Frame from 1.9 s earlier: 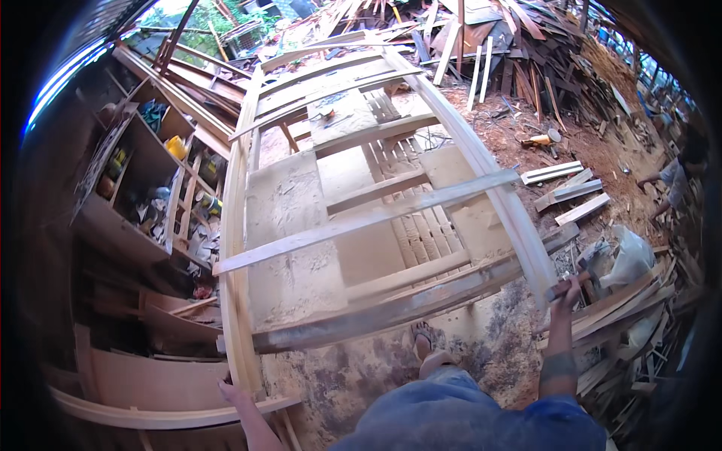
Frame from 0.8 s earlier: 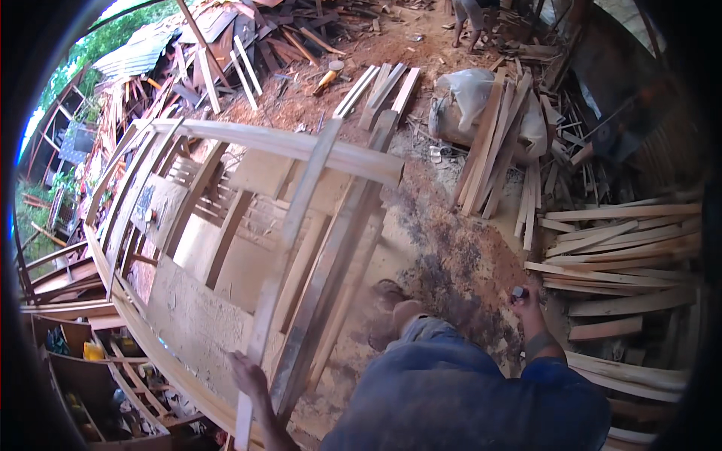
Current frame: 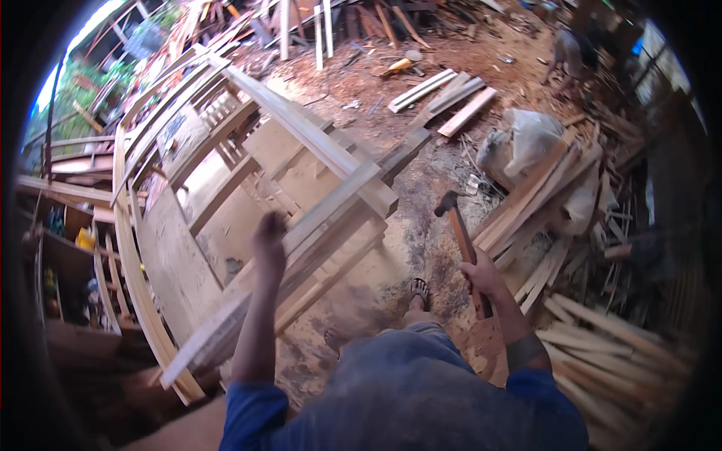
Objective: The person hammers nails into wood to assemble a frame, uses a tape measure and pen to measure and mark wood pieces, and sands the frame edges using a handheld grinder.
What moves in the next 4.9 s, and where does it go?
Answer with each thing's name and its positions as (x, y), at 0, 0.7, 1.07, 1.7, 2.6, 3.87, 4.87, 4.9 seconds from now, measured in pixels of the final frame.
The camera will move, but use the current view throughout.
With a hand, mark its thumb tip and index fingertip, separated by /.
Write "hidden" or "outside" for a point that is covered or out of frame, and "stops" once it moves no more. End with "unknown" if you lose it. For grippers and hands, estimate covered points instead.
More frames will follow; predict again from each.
claw hammer with wooden handle: (465, 246) (423, 199) (426, 147) (401, 159) (432, 99) (401, 128) (341, 179) (334, 179)
thin pale wooden slat: (276, 257) (277, 267) (276, 265) (267, 266) (266, 264) (262, 273) (213, 321) (213, 321)
left hand: (280, 219)/(281, 216) (352, 177)/(351, 170) (353, 181)/(355, 171) (356, 179)/(361, 168) (303, 173)/(312, 176) (302, 177)/(312, 178) outside outside
right hand: (462, 264)/(463, 257) (430, 215)/(433, 207) (442, 178)/(448, 174) (423, 180)/(431, 173) (436, 146)/(434, 147) (417, 167)/(426, 161) (354, 181)/(359, 181) (340, 181)/(345, 182)

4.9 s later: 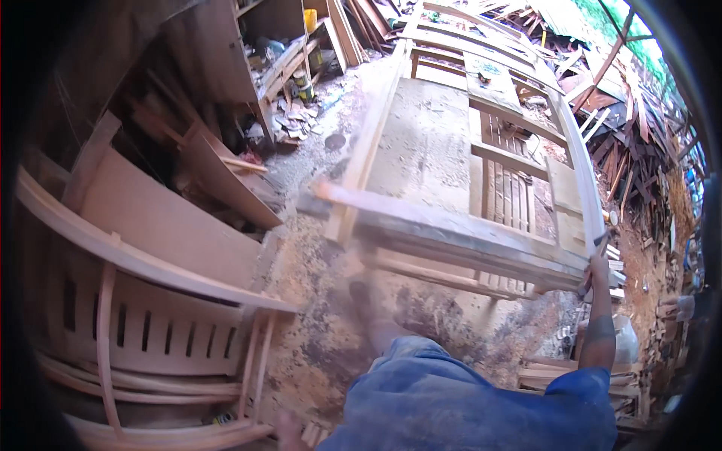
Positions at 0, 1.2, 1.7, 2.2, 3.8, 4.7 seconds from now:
claw hammer with wooden handle: (597, 257) (429, 155) stops
orange and black tape measure with yellow blade: hidden (478, 71) (478, 71) (478, 71) (390, 0) (365, 10)
blue and white pen: hidden hidden (490, 90) (490, 90) (403, 8) outside
left hand: (279, 402)/(283, 407) (228, 194)/(227, 198) (275, 147)/(273, 151) (339, 59)/(341, 60) (389, 6)/(398, 12) (368, 15)/(369, 18)
right hand: (590, 259)/(588, 261) (449, 185)/(459, 190) (465, 127)/(470, 135) (475, 98)/(474, 106) (403, 13)/(399, 17) (465, 1)/(463, 1)

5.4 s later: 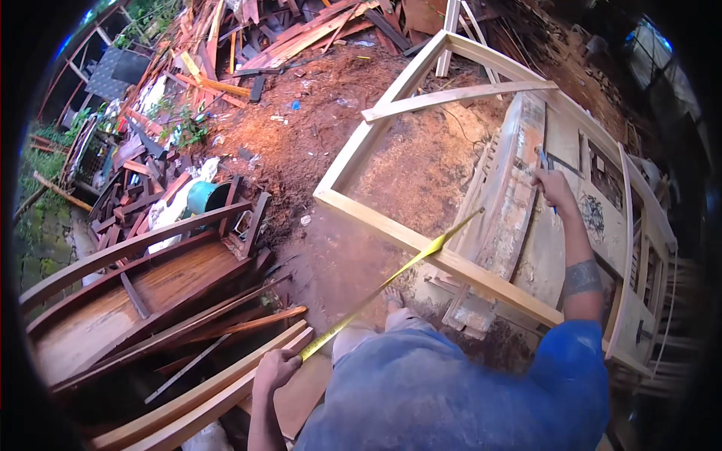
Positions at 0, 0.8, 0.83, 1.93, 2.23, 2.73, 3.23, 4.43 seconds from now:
orange and black tape measure with yellow blade: (287, 363) (238, 367) (238, 367) (270, 281) (290, 242) (303, 245) stops
blue and white pen: (548, 175) (451, 198) (450, 196) (489, 99) (449, 64) (433, 71) (436, 67) (443, 74)
left hand: (297, 360)/(296, 361) (250, 365)/(250, 369) (251, 364)/(251, 368) (280, 277)/(280, 288) (299, 237)/(296, 246) (313, 237)/(310, 246) (311, 232)/(309, 241) (316, 225)/(316, 237)
right hand: (536, 170)/(536, 184) (439, 177)/(441, 183) (440, 172)/(441, 180) (484, 92)/(480, 97) (438, 67)/(440, 73) (424, 76)/(431, 83) (424, 71)/(431, 79) (431, 68)/(435, 72)

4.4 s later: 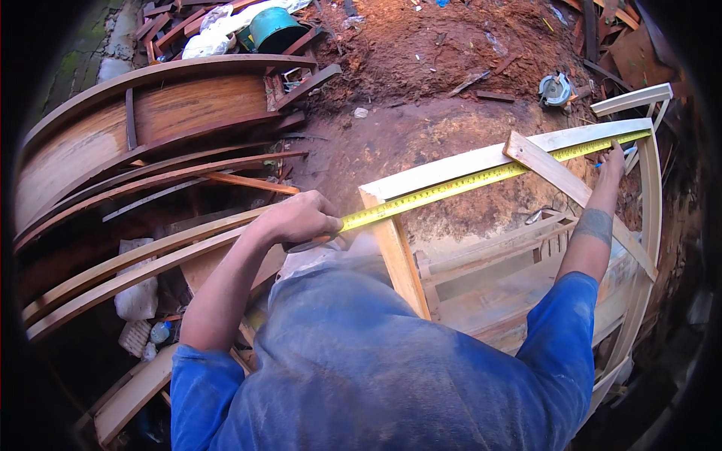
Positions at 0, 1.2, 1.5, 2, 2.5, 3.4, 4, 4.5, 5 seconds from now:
orange and black tape measure with yellow blade: (310, 238) (308, 238) (310, 239) (227, 286) (235, 330) (356, 442) outside outside outside
blue and white pen: (615, 158) (615, 157) (616, 158) (621, 304) (521, 441) (521, 441) (481, 439) (521, 431) (562, 406)
left hand: (339, 226)/(331, 229) (340, 225)/(332, 228) (337, 227)/(326, 232) (246, 287)/(241, 286) (252, 336)/(248, 331) (368, 443)/(364, 437) outside outside outside
right hand: (612, 137)/(612, 144) (613, 136)/(613, 142) (617, 141)/(614, 144) (630, 292)/(625, 291) (533, 435)/(531, 432) (525, 437)/(523, 436) (481, 435)/(479, 435) (527, 427)/(521, 424) (566, 403)/(562, 401)

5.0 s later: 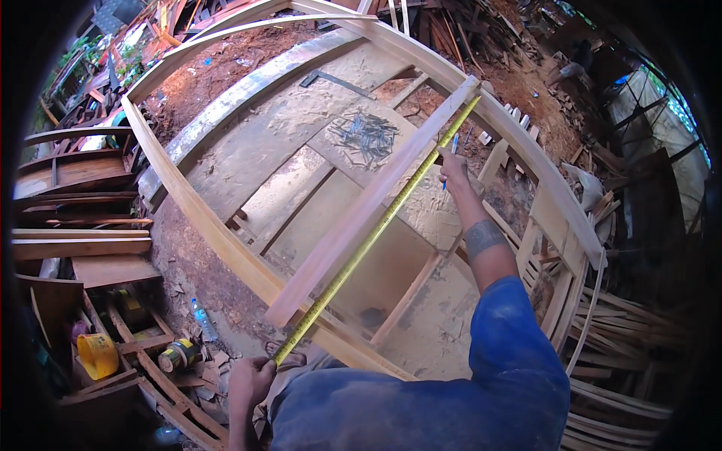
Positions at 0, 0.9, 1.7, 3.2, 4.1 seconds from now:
orange and black tape measure with yellow blade: (263, 372) (267, 356) (270, 356) (270, 355) (263, 412)
blue and white pen: (450, 160) (448, 148) (314, 273) (319, 283) (413, 367)
left hand: (272, 365)/(270, 365) (276, 349)/(275, 350) (274, 345)/(270, 351) (273, 346)/(276, 347) (275, 399)/(270, 403)
right hand: (440, 146)/(439, 155) (440, 134)/(442, 143) (295, 297)/(298, 290) (288, 299)/(308, 292) (390, 367)/(383, 366)

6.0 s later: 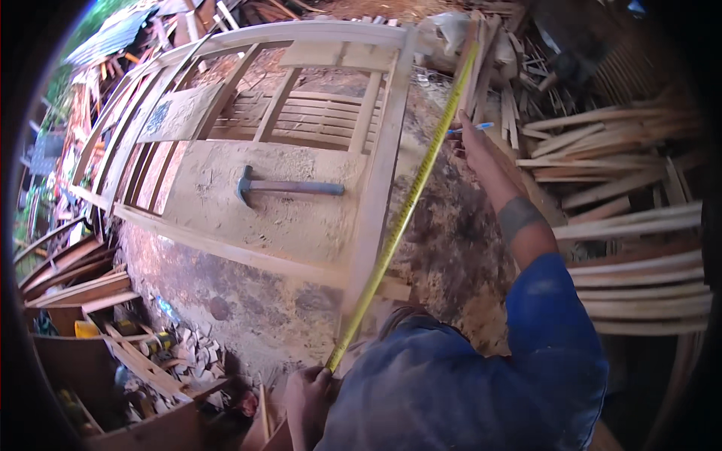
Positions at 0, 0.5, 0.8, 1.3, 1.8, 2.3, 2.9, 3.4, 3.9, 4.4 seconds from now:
orange and black tape measure with yellow blade: (319, 383) (363, 360) (360, 356) (358, 350) (362, 347) stops
blue and white pen: (469, 129) (430, 87) (423, 87) (411, 129) (386, 218) (373, 255) (375, 257) stops
left hand: (329, 371)/(331, 377) (368, 347)/(365, 350) (366, 341)/(363, 346) (365, 339)/(362, 345) (363, 337)/(361, 343) stops
right hand: (460, 114)/(449, 129) (415, 85)/(413, 93) (406, 84)/(405, 93) (419, 69)/(420, 78) (361, 242)/(358, 236) (358, 286)/(366, 272) stops

